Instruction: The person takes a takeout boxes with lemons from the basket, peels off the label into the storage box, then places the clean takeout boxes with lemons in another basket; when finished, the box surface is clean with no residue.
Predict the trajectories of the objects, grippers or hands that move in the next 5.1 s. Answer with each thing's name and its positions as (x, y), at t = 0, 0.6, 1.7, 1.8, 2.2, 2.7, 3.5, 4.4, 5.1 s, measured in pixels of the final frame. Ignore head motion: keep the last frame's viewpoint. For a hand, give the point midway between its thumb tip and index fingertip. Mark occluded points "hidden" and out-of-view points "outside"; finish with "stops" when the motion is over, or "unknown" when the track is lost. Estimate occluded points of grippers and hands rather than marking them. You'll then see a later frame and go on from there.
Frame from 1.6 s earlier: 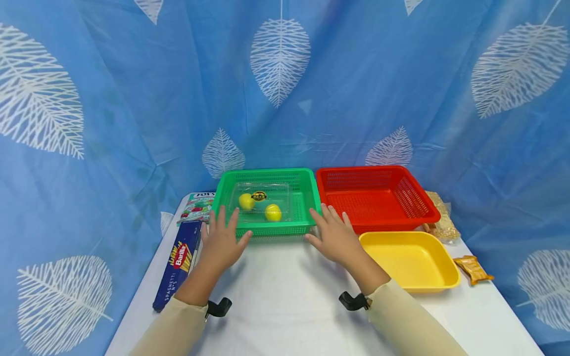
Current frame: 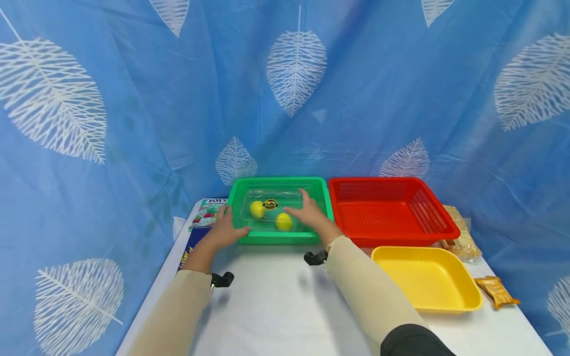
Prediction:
clear plastic takeout box with two lemons: (273, 210) (272, 211) (272, 212) (273, 212) (276, 210) (279, 208) (295, 205) (292, 231) (283, 275)
round black and gold label sticker: (270, 204) (270, 204) (270, 208) (270, 207) (272, 205) (277, 202) (292, 198) (290, 223) (280, 266)
right hand: (294, 198) (291, 204) (290, 206) (290, 205) (293, 200) (299, 195) (318, 192) (323, 219) (312, 260)

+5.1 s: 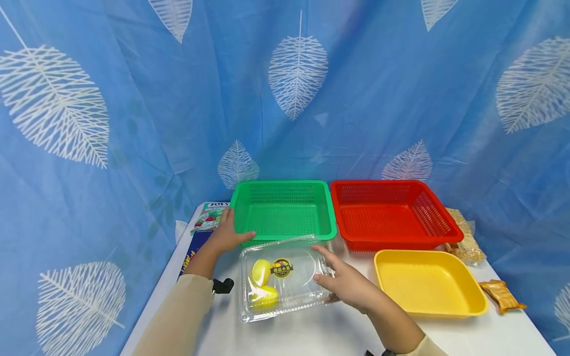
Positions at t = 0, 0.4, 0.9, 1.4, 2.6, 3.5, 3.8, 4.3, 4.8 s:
left hand: (244, 219) (244, 219) (239, 217) (253, 264) (261, 274) stops
right hand: (313, 262) (313, 272) (317, 271) (317, 270) (296, 264) (300, 270) stops

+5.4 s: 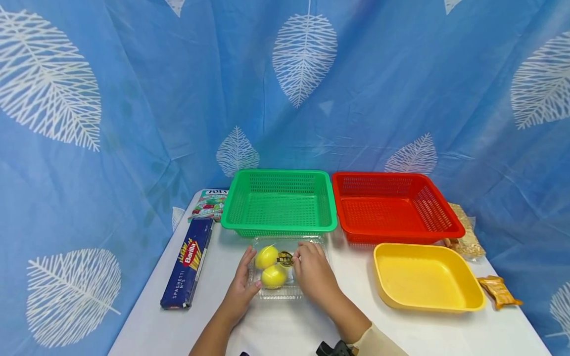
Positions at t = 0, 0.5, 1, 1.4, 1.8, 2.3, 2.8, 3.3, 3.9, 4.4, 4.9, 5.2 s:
clear plastic takeout box with two lemons: (288, 267) (289, 268) (292, 267) (292, 267) (293, 268) (294, 269) (293, 269) (294, 268) (296, 267) (293, 267) (299, 273) (302, 254)
round black and gold label sticker: (286, 259) (310, 245) (388, 260) (404, 273) stops
left hand: (260, 266) (259, 266) (260, 266) (259, 266) (258, 266) (259, 266) (259, 267) (265, 273) (271, 276) (269, 281) (273, 280) (276, 262)
right hand: (297, 260) (323, 250) (402, 265) (417, 278) (414, 274) (449, 218) (438, 215) (442, 219) stops

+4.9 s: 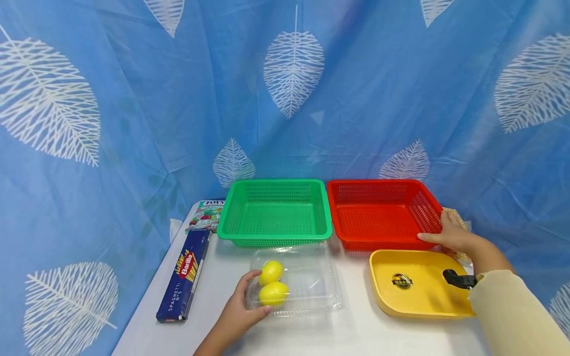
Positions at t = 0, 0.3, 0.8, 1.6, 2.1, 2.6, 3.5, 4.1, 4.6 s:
clear plastic takeout box with two lemons: (294, 281) (296, 262) (299, 218) (330, 181) (353, 181) (366, 190) (380, 207) (390, 212) (392, 214)
left hand: (268, 288) (270, 271) (274, 228) (307, 184) (333, 180) (353, 191) (376, 209) (379, 217) (379, 219)

